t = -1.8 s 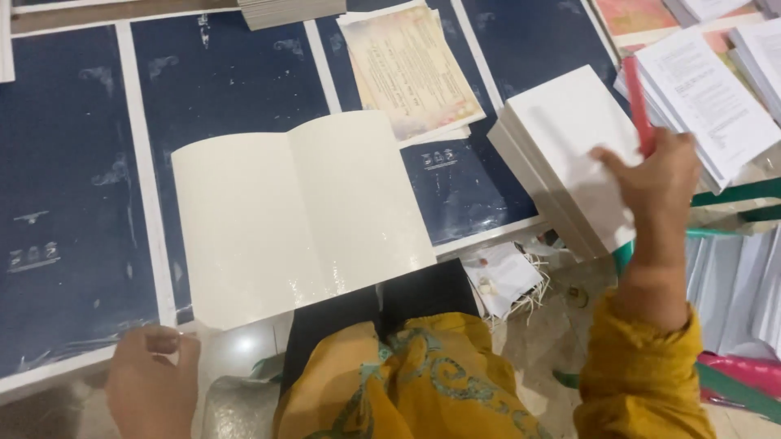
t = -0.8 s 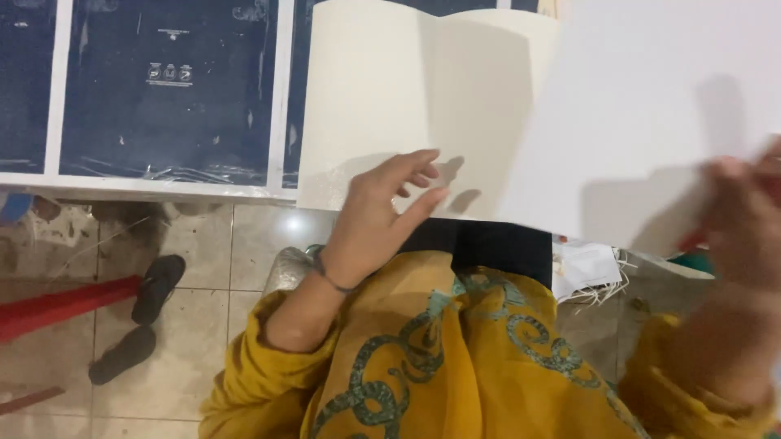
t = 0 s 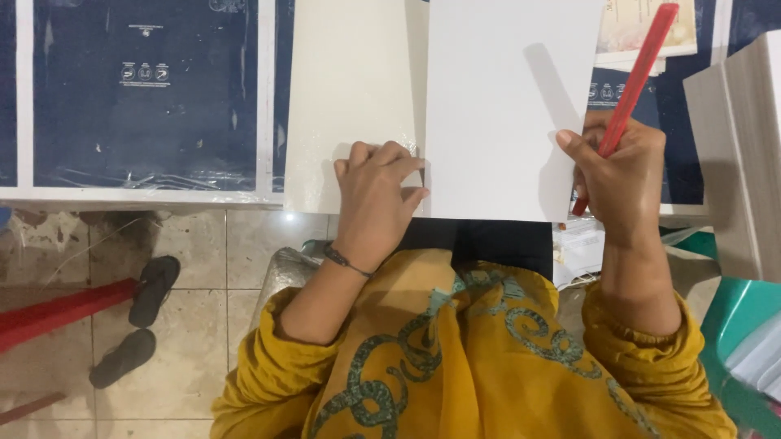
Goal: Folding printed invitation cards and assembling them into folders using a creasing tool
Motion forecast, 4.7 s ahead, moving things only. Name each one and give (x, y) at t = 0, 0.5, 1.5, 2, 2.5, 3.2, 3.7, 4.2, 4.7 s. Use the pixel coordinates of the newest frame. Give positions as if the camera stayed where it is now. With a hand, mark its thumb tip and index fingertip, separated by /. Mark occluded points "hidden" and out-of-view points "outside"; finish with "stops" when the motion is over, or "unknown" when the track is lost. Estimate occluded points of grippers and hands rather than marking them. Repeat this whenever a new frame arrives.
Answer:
red creasing stick: (626, 107) (588, 94) (565, 92) (519, 137) (429, 34) (568, 115) outside (534, 138) (531, 140)
floral folded invitation card: (415, 104) (420, 107) (456, 101) (455, 98) (458, 102) (458, 98) outside stops
white insert board: (509, 107) (491, 111) (531, 116) hidden hidden hidden hidden hidden hidden
left hand: (426, 191)/(426, 169) (421, 197)/(425, 173) (459, 171)/(460, 127) (483, 210)/(486, 152) (480, 249)/(510, 210) (494, 208)/(499, 181) (421, 168)/(424, 137) (424, 169)/(423, 150) (421, 163)/(420, 147)
right hand: (560, 131)/(579, 144) (548, 143)/(575, 135) (527, 138)/(536, 127) (524, 174)/(534, 139) (444, 42)/(432, 44) (537, 136)/(539, 130) (676, 35)/(692, 38) (540, 141)/(550, 112) (540, 141)/(551, 120)

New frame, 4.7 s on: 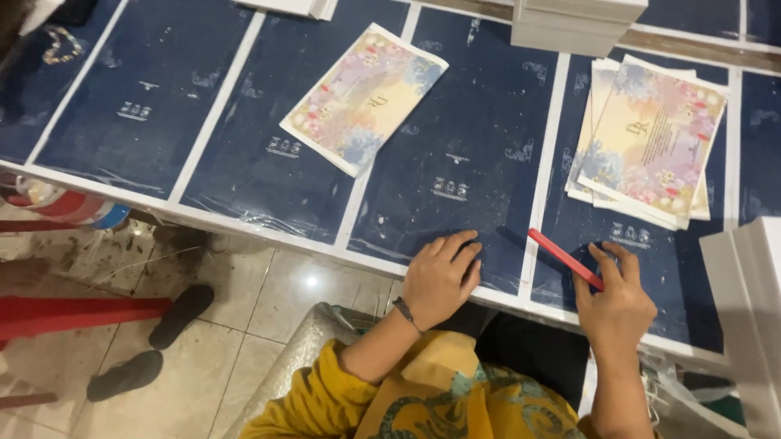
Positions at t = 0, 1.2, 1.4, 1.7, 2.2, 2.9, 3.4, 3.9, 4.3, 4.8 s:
red creasing stick: (571, 262) (604, 273) (613, 278) (588, 285) (584, 294) (574, 294) (597, 286) outside outside outside
floral folded invitation card: (364, 100) (419, 84) (495, 165) (490, 216) (488, 209) (492, 224) (486, 224) (463, 220) (468, 219) (471, 221)
white insert board: (772, 274) (772, 274) (772, 274) (772, 274) (772, 274) (772, 274) (772, 274) outside outside outside
left hand: (477, 259)/(478, 246) (375, 151)/(376, 96) (417, 204)/(423, 154) (451, 233)/(454, 197) (534, 298)/(510, 288) (522, 304)/(518, 298) (352, 257)/(346, 251) (362, 237)/(351, 243) (373, 238)/(366, 236) (382, 237)/(374, 236)
right hand: (579, 265)/(590, 249) (574, 272)/(594, 248) (548, 280)/(564, 250) (540, 285)/(539, 274) (530, 288)/(530, 278) (532, 304)/(536, 287) (608, 311)/(618, 300) outside outside outside

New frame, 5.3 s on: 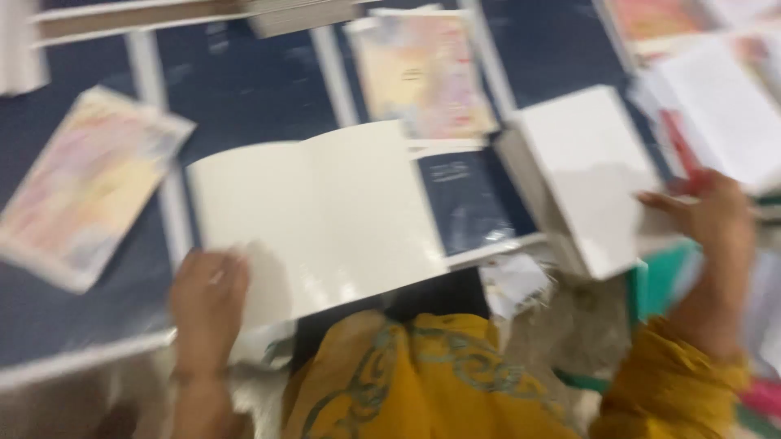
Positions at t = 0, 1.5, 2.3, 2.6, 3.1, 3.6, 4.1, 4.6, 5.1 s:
red creasing stick: (683, 152) (451, 201) (428, 199) (423, 199) (429, 210) (416, 202) (304, 168) (440, 207) (491, 78)
floral folded invitation card: (317, 223) (302, 228) (303, 232) (308, 228) (348, 213) (346, 208) (333, 218) (351, 215) (414, 87)
floral folded invitation card: hidden hidden hidden (81, 172) (81, 172) (81, 172) (81, 172) (81, 172) (87, 149)
white insert board: (592, 177) (373, 205) (368, 212) (367, 210) hidden hidden hidden hidden hidden
left hand: (239, 262)/(232, 262) (336, 285)/(329, 264) (333, 307)/(339, 288) (286, 357)/(281, 337) (370, 263)/(361, 232) (420, 329)/(418, 284) (394, 308)/(402, 285) (373, 297)/(365, 271) (189, 172)/(178, 145)
right hand: (639, 200)/(667, 209) (422, 233)/(432, 213) (420, 238)/(436, 228) (416, 238)/(431, 227) (417, 248)/(421, 221) (404, 229)/(409, 214) (282, 221)/(298, 197) (416, 216)/(417, 202) (473, 112)/(495, 105)

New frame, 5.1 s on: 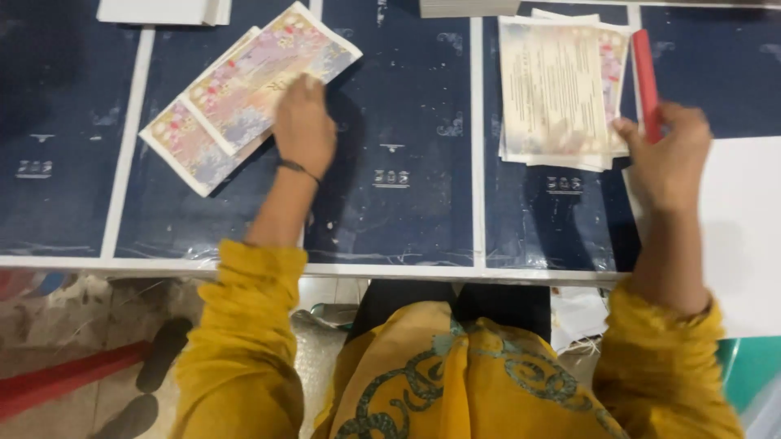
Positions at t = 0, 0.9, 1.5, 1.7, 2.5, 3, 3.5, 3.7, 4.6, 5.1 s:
red creasing stick: (648, 95) (561, 231) (553, 242) (545, 249) (564, 236) outside (759, 212) outside (680, 211) (594, 190)
floral folded invitation card: (559, 88) (580, 92) stops
floral folded invitation card: (271, 79) (465, 175) (449, 180) (448, 183) (463, 203) (441, 208) (446, 204) (448, 205) (450, 205) (438, 199)
white insert board: (730, 238) (730, 238) (730, 238) (730, 238) (730, 238) (728, 229) (729, 222) (729, 226) (576, 201) (511, 197)
left hand: (325, 121)/(326, 95) (443, 219)/(454, 212) (517, 254)/(493, 237) (505, 239)/(490, 239) (338, 264)/(331, 258) (330, 258)/(321, 258) (356, 242)/(346, 239) (354, 241)/(344, 237) (463, 265)/(463, 239) (449, 261)/(448, 240)
right hand: (615, 127)/(642, 124) (565, 219)/(530, 216) (507, 249)/(514, 239) (498, 256)/(506, 246) (557, 271)/(569, 252) (765, 236)/outside (710, 256)/outside (745, 239)/outside (621, 228)/(641, 223) (547, 215)/(569, 229)

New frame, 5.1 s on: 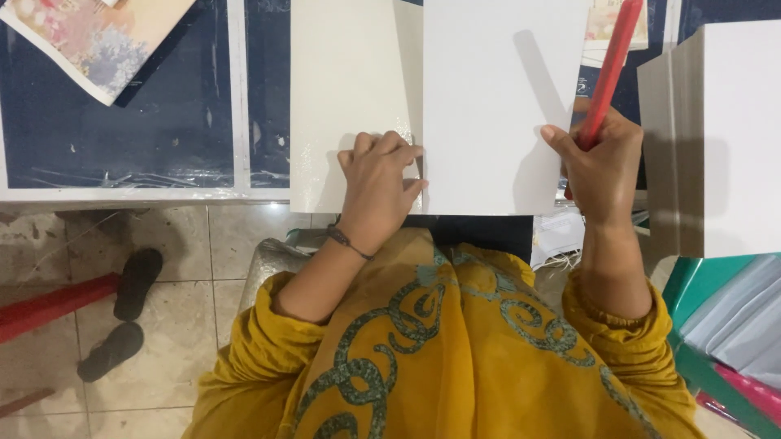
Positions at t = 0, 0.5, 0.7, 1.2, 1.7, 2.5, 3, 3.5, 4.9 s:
red creasing stick: (604, 91) (573, 91) (553, 94) (526, 82) (504, 158) (524, 95) (410, 35) (551, 125) (540, 142)
floral folded invitation card: (412, 107) (418, 107) (419, 113) (392, 102) (457, 104) (455, 101) (448, 103) (461, 95) outside
floral folded invitation card: hidden hidden hidden hidden hidden outside outside outside (444, 84)
white insert board: (500, 104) (493, 112) (491, 113) (472, 105) hidden hidden hidden hidden hidden
left hand: (425, 183)/(424, 158) (415, 188)/(424, 158) (417, 198)/(428, 176) (363, 201)/(357, 170) (476, 185)/(470, 128) (492, 233)/(500, 180) (480, 231)/(500, 206) (452, 201)/(456, 165) (372, 69)/(357, 22)
right hand: (543, 124)/(567, 141) (530, 138)/(559, 134) (525, 141)/(550, 135) (504, 132)/(528, 131) (494, 198)/(510, 148) (525, 132)/(523, 104) (411, 81)/(400, 60) (519, 129)/(527, 119) (502, 163)/(504, 155)

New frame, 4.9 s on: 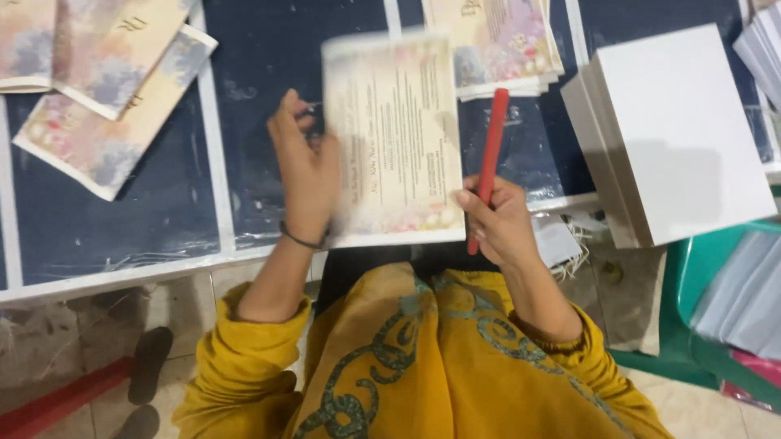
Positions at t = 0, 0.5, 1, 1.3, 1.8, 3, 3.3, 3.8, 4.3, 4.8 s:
red creasing stick: (488, 171) (473, 186) (470, 168) (498, 163) outside (530, 128) (528, 123) (491, 127) (515, 129) (502, 175)
floral folded invitation card: (393, 138) (388, 136) (395, 146) (375, 157) (372, 161) (370, 161) (371, 158) (375, 156) (390, 168) (441, 151)
white insert board: (686, 134) (686, 134) (686, 134) (686, 134) (676, 132) (432, 153) (437, 152) (436, 148) (456, 157) hidden
left hand: (330, 137)/(311, 103) (450, 226)/(428, 223) (409, 221)/(407, 210) (267, 244)/(259, 235) (263, 241)/(254, 240) (394, 222)/(390, 202) (387, 225)/(383, 202) (384, 263)/(393, 245) (368, 210)/(370, 202) (469, 199)/(458, 153)
right hand: (459, 194)/(461, 187) (446, 206)/(445, 197) (462, 214)/(464, 190) (504, 201)/(514, 179) (700, 134)/(763, 143) (487, 153)/(507, 166) (490, 155)/(504, 152) (482, 168)/(504, 161) (494, 172)/(517, 165) (493, 209)/(507, 164)

